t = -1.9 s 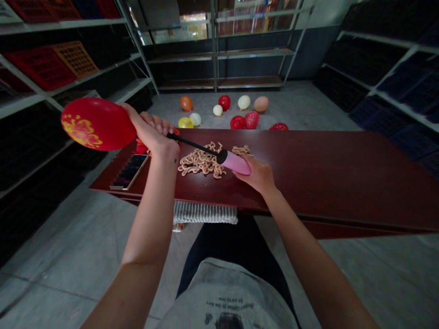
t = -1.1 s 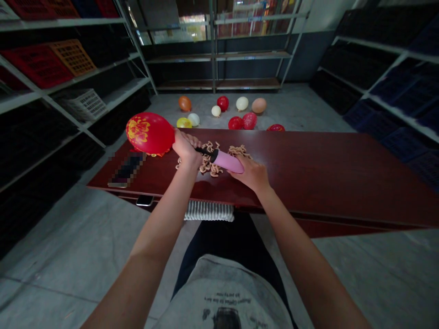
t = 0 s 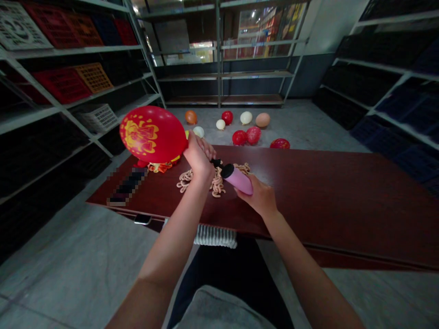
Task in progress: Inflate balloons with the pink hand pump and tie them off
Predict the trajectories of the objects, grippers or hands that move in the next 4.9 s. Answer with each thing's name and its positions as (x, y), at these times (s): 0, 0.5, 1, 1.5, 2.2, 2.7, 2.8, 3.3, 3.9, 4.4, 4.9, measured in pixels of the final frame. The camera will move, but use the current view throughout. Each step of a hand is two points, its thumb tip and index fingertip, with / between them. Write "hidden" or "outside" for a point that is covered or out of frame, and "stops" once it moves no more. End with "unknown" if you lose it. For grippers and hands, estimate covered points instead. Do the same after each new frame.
red balloon with gold print: (153, 134) (144, 154) (77, 155) (122, 117) (141, 163) (90, 155) (80, 147) (143, 112) (150, 154) (90, 158) (117, 120)
pink hand pump: (234, 176) (223, 181) (216, 185) (234, 176) (219, 183) (215, 183) (216, 181) (234, 173) (220, 180) (215, 184) (233, 174)
left hand: (192, 129)/(201, 149) (180, 148)/(184, 162) (131, 141)/(137, 158) (175, 116)/(189, 143) (177, 155)/(177, 167) (135, 144)/(141, 156) (130, 136)/(139, 151) (187, 119)/(198, 142) (184, 149)/(187, 163) (138, 149)/(142, 160) (150, 109)/(169, 133)
right hand: (237, 187)/(244, 176) (233, 192)/(238, 179) (230, 196)/(233, 181) (236, 187)/(243, 174) (229, 194)/(234, 181) (229, 196)/(232, 181) (229, 195)/(233, 180) (234, 187)/(242, 173) (229, 192)/(233, 177) (228, 197)/(230, 180) (238, 188)/(242, 174)

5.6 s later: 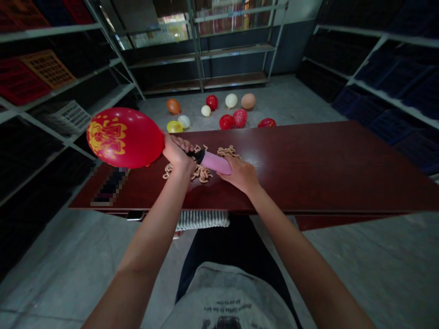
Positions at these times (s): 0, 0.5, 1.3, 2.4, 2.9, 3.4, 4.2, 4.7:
red balloon with gold print: (126, 137) (70, 158) (66, 81) (49, 140) (15, 79) (129, 64) (77, 146) outside
pink hand pump: (209, 160) (204, 168) (218, 155) (202, 167) (211, 160) (225, 152) (203, 165) (203, 161)
left hand: (168, 131)/(175, 145) (126, 144)/(131, 155) (143, 86)/(164, 115) (118, 132)/(124, 145) (88, 75)/(115, 110) (191, 88)/(201, 116) (134, 136)/(137, 148) (86, 96)/(108, 125)
right hand: (219, 172)/(223, 157) (219, 177)/(221, 163) (222, 170)/(229, 157) (217, 178)/(220, 165) (219, 175)/(224, 161) (225, 167)/(233, 157) (218, 176)/(222, 163) (218, 176)/(223, 162)

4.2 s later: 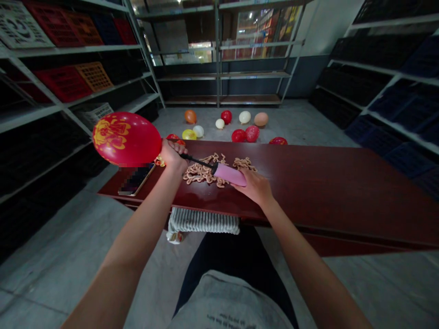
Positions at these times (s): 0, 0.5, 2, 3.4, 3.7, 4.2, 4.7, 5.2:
red balloon with gold print: (128, 140) (82, 104) (112, 158) (143, 157) (111, 161) (95, 121) (172, 140) (136, 147)
pink hand pump: (222, 171) (226, 167) (217, 178) (222, 175) (219, 178) (232, 167) (235, 167) (224, 173)
left hand: (169, 138)/(171, 148) (148, 104)/(159, 127) (156, 151)/(155, 159) (180, 151)/(180, 161) (157, 152)/(155, 160) (156, 114)/(168, 136) (206, 136)/(213, 151) (176, 143)/(176, 152)

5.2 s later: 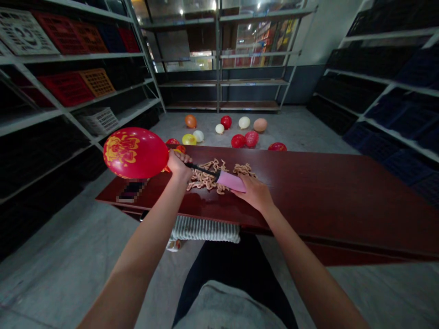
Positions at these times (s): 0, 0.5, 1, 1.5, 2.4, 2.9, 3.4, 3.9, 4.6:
red balloon with gold print: (136, 153) (97, 150) (156, 89) (174, 132) (95, 135) (164, 90) (170, 144) (132, 156) (105, 126)
pink hand pump: (224, 179) (220, 181) (241, 169) (237, 173) (222, 178) (242, 169) (231, 174) (223, 180) (234, 173)
left hand: (176, 149)/(176, 158) (150, 145)/(152, 156) (201, 111)/(209, 134) (211, 140)/(213, 152) (152, 138)/(154, 149) (208, 115)/(214, 134) (205, 147)/(205, 156) (176, 153)/(174, 161) (159, 116)/(177, 137)
right hand: (233, 190)/(237, 177) (232, 192)/(235, 179) (239, 183)/(246, 172) (237, 184)/(243, 171) (232, 191)/(235, 177) (239, 183)/(245, 172) (236, 185)/(242, 174) (233, 191)/(238, 179) (238, 185)/(244, 174)

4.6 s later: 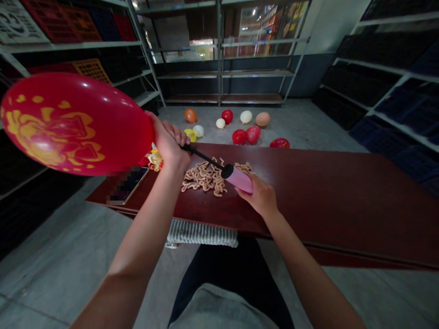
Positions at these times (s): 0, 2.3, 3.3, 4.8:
red balloon with gold print: (78, 124) (154, 132) (73, 163) (142, 142)
pink hand pump: (233, 175) (238, 169) (217, 182) (225, 178)
left hand: (146, 111)/(167, 135) (196, 138)/(214, 144) (144, 153)/(142, 164) (189, 148)/(188, 157)
right hand: (238, 187)/(244, 175) (240, 180)/(245, 166) (229, 189)/(232, 179) (233, 184)/(235, 171)

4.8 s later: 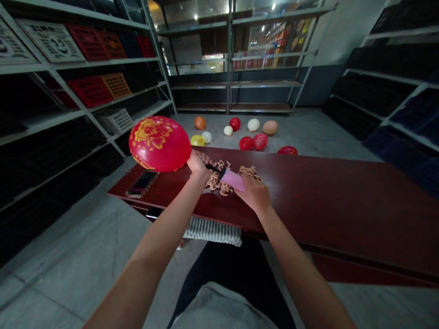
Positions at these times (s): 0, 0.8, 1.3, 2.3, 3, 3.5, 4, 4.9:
red balloon with gold print: (160, 143) (122, 132) (175, 133) (143, 171) (145, 159) (160, 142) (154, 129) (166, 137)
pink hand pump: (230, 178) (232, 178) (247, 173) (254, 192) (238, 183) (233, 179) (250, 186) (238, 175)
left hand: (199, 150)/(198, 158) (170, 134)/(174, 146) (216, 137)/(227, 156) (180, 160)/(183, 169) (191, 148)/(201, 166) (193, 143)/(198, 153) (192, 134)/(192, 140) (206, 142)/(205, 152)
right hand: (237, 185)/(240, 173) (243, 186)/(245, 176) (249, 182)/(255, 174) (273, 201)/(276, 189) (244, 194)/(254, 180) (239, 195)/(249, 178) (255, 204)/(268, 192) (239, 190)/(253, 179)

